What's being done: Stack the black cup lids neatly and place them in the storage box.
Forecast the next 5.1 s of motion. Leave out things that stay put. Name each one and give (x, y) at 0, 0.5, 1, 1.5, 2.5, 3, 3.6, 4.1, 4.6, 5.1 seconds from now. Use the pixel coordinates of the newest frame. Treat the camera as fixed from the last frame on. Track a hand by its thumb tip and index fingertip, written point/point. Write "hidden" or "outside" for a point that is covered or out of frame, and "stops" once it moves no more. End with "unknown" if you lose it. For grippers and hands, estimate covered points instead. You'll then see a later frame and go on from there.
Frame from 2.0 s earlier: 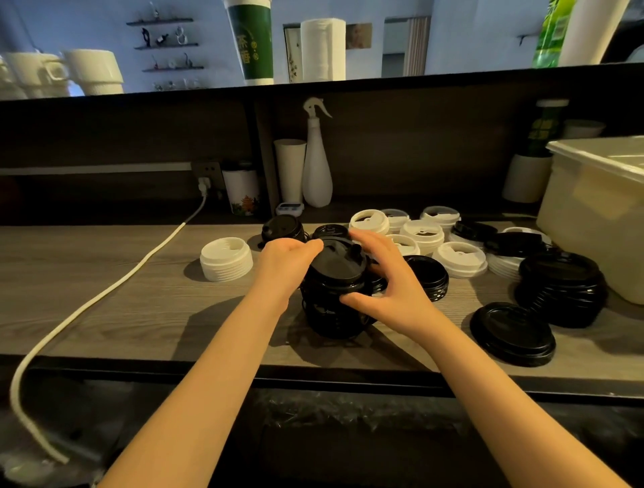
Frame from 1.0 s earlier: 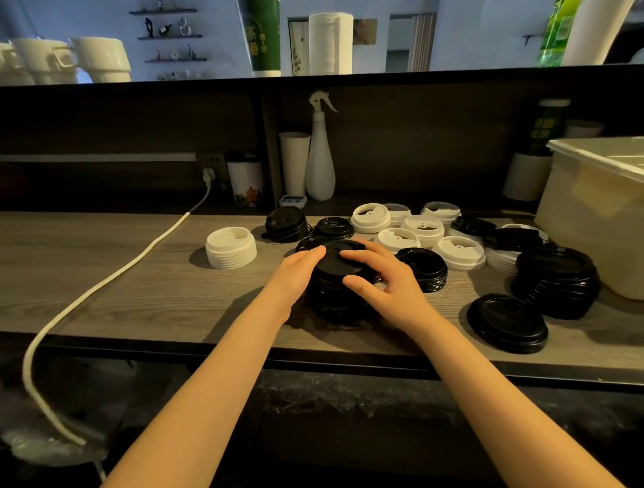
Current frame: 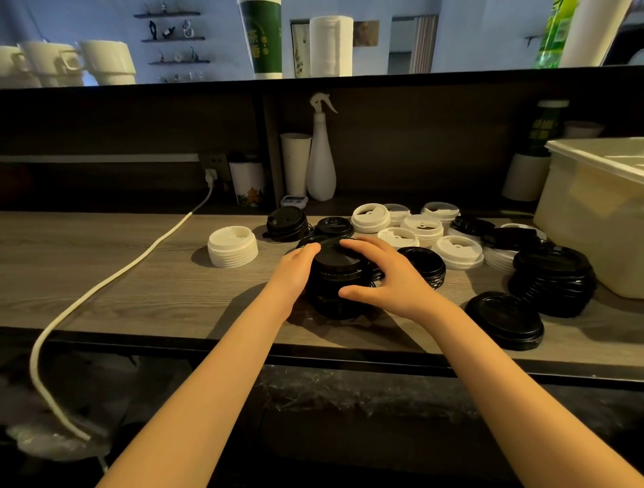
short stack of black cup lids: (288, 223) (287, 221) (289, 225) (283, 197) (349, 192) (340, 231) (341, 240) stops
left hand: (317, 246)/(325, 250) (287, 213)/(275, 199) (302, 233)/(294, 205) (294, 199)/(284, 174) (324, 179)/(333, 189) (317, 212)/(320, 230) (321, 230)/(325, 242) (325, 230)/(336, 239) (320, 231)/(326, 244) (314, 223)/(322, 237)
right hand: (337, 288)/(338, 237) (339, 211)/(337, 204) (327, 215)/(326, 208) (303, 182)/(299, 194) (365, 176)/(359, 194) (355, 211)/(356, 233) (354, 225)/(355, 247) (359, 227)/(359, 247) (354, 217)/(360, 229) (352, 211)/(356, 220)

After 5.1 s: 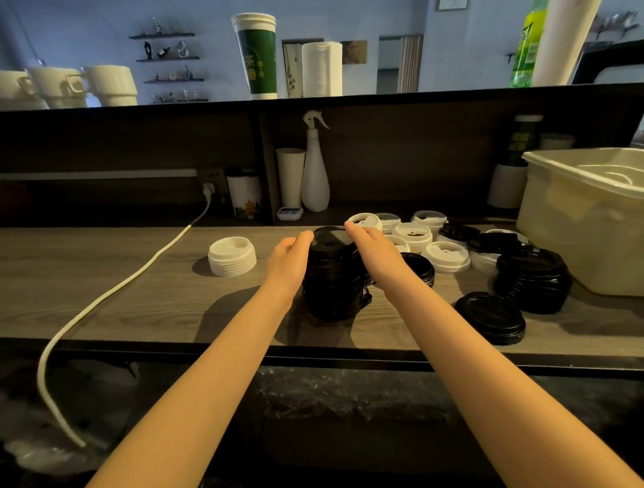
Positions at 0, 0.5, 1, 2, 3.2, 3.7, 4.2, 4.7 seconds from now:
tall stack of black cup lids: (334, 280) (336, 264) (336, 264) (336, 264) (336, 264) (336, 275) (342, 274) (363, 279)
black cup lid: (495, 241) (493, 246) (492, 251) (470, 185) (332, 238) (336, 239) hidden hidden
left hand: (309, 231)/(317, 244) (401, 188)/(382, 182) (458, 231)/(445, 223) (461, 176)/(463, 182) (316, 227)/(321, 239) (298, 232)/(310, 244) (309, 255)/(308, 279) (318, 239)/(337, 273)
right hand: (345, 219)/(349, 228) (446, 202)/(451, 203) (477, 238)/(483, 225) (468, 202)/(479, 146) (330, 248)/(326, 225) (337, 252)/(339, 226) (350, 253)/(344, 232) (368, 261)/(370, 237)

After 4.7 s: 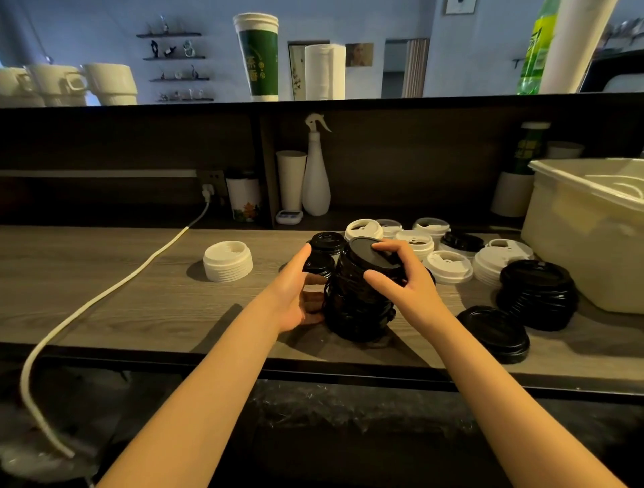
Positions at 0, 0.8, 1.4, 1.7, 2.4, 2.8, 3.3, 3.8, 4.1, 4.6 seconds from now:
tall stack of black cup lids: (360, 292) (376, 294) (388, 289) (386, 267) (425, 177) (443, 127) (529, 76) outside outside outside
left hand: (315, 247)/(335, 282) (342, 257)/(360, 272) (356, 285)/(357, 285) (351, 260)/(349, 260) (394, 177)/(392, 183) (413, 139)/(424, 140) (499, 67)/(514, 90) (639, 88)/outside outside (623, 205)/outside
right hand: (367, 273)/(369, 248) (369, 290)/(400, 249) (402, 289)/(425, 249) (389, 265)/(413, 227) (429, 172)/(449, 146) (455, 109)/(467, 97) (558, 41)/(571, 52) outside outside outside

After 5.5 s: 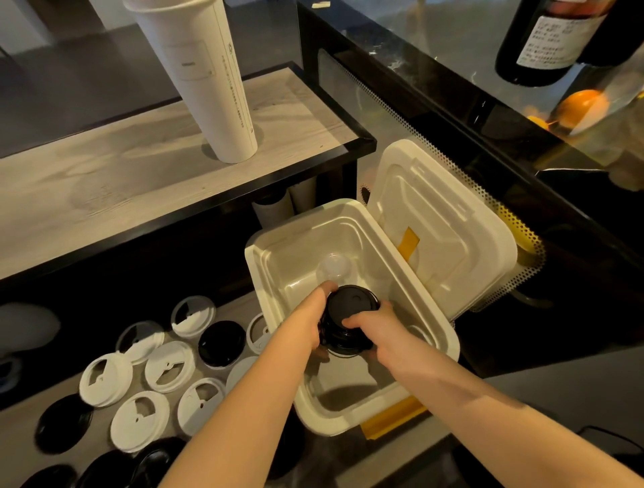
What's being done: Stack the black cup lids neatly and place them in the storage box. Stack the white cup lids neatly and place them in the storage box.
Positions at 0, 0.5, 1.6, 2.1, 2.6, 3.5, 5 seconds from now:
tall stack of black cup lids: (349, 320) (361, 309) (352, 323) stops
short stack of white cup lids: (106, 379) (106, 379) (106, 379) (106, 379) (106, 379) (96, 383) outside
left hand: (343, 291)/(346, 313) (354, 292)/(360, 305) (299, 275)/(282, 251) (79, 408)/(63, 374) outside outside outside
right hand: (335, 323)/(365, 300) (360, 318)/(371, 310) (343, 294)/(349, 274) (131, 393)/(146, 342) outside/(17, 486) (80, 415)/(73, 371) outside

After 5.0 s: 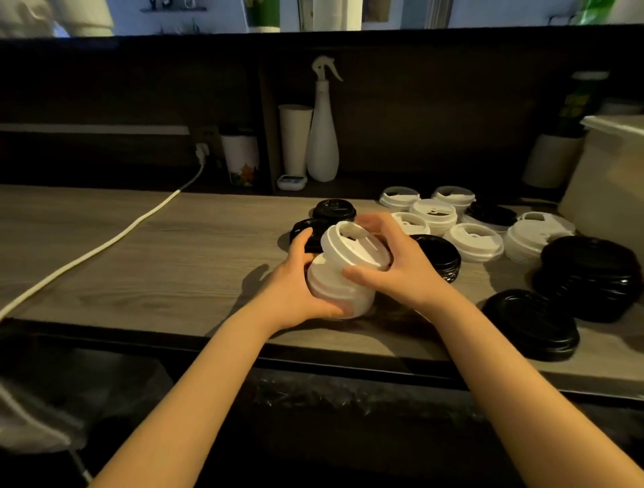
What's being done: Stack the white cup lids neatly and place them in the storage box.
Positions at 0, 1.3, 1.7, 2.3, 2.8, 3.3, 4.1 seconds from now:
thick stack of white cup lids: (339, 289) (354, 285) (355, 284) (355, 284) (355, 284) (355, 284) (400, 286)
short stack of white cup lids: (355, 250) (354, 263) hidden hidden hidden hidden hidden
short stack of white cup lids: (409, 225) (409, 225) (409, 225) (407, 230) (401, 188) (360, 249) (402, 257)
short stack of white cup lids: (474, 242) (474, 242) (474, 242) (465, 246) (460, 201) (429, 221) (425, 225)
left hand: (351, 313)/(311, 225) (352, 305)/(341, 241) (388, 197)/(378, 175) (396, 244)/(410, 216) (402, 208)/(399, 171) (366, 282)/(369, 223) (419, 296)/(403, 224)
right hand: (337, 272)/(350, 221) (343, 265)/(343, 238) (420, 206)/(420, 189) (460, 257)/(451, 220) (450, 214)/(460, 170) (412, 235)/(428, 195) (407, 238)/(417, 201)

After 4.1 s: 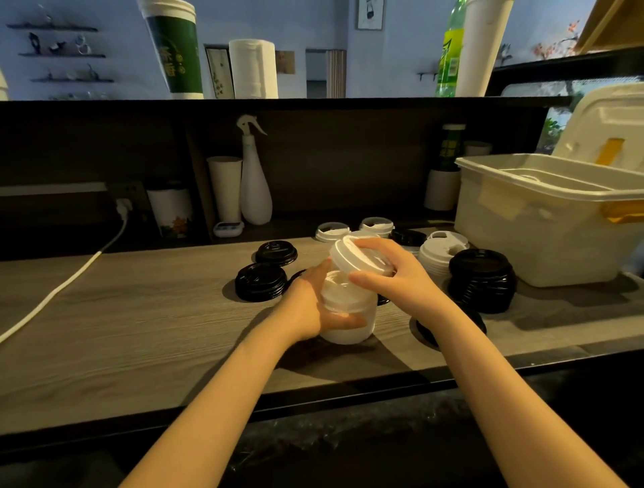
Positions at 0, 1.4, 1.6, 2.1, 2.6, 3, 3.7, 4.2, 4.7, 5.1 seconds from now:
thick stack of white cup lids: (348, 314) (343, 309) (343, 309) (343, 309) (343, 309) (343, 309) (343, 309) (343, 309) (345, 297) (346, 297)
short stack of white cup lids: (360, 258) (343, 283) hidden hidden hidden hidden hidden hidden hidden hidden
short stack of white cup lids: (361, 243) (361, 243) (361, 243) (361, 243) (360, 246) (363, 235) (365, 231) (348, 270) (346, 267) hidden
thin stack of white cup lids: (333, 231) (333, 231) (333, 231) (333, 231) (336, 232) (336, 229) (311, 223) (303, 214) (327, 227) (346, 260)
left hand: (366, 320)/(342, 258) (321, 277)/(337, 266) (318, 254)/(328, 253) (325, 232)/(319, 225) (340, 241)/(332, 220) (345, 235)/(329, 219) (321, 229)/(296, 200) (314, 217)/(286, 192) (340, 243)/(320, 199) (361, 285)/(350, 235)
right hand: (348, 272)/(350, 239) (353, 276)/(345, 256) (364, 256)/(355, 247) (366, 240)/(369, 232) (349, 255)/(360, 231) (355, 245)/(361, 216) (354, 237)/(360, 211) (344, 289)/(337, 256) (338, 302)/(345, 246) (361, 258)/(345, 247)

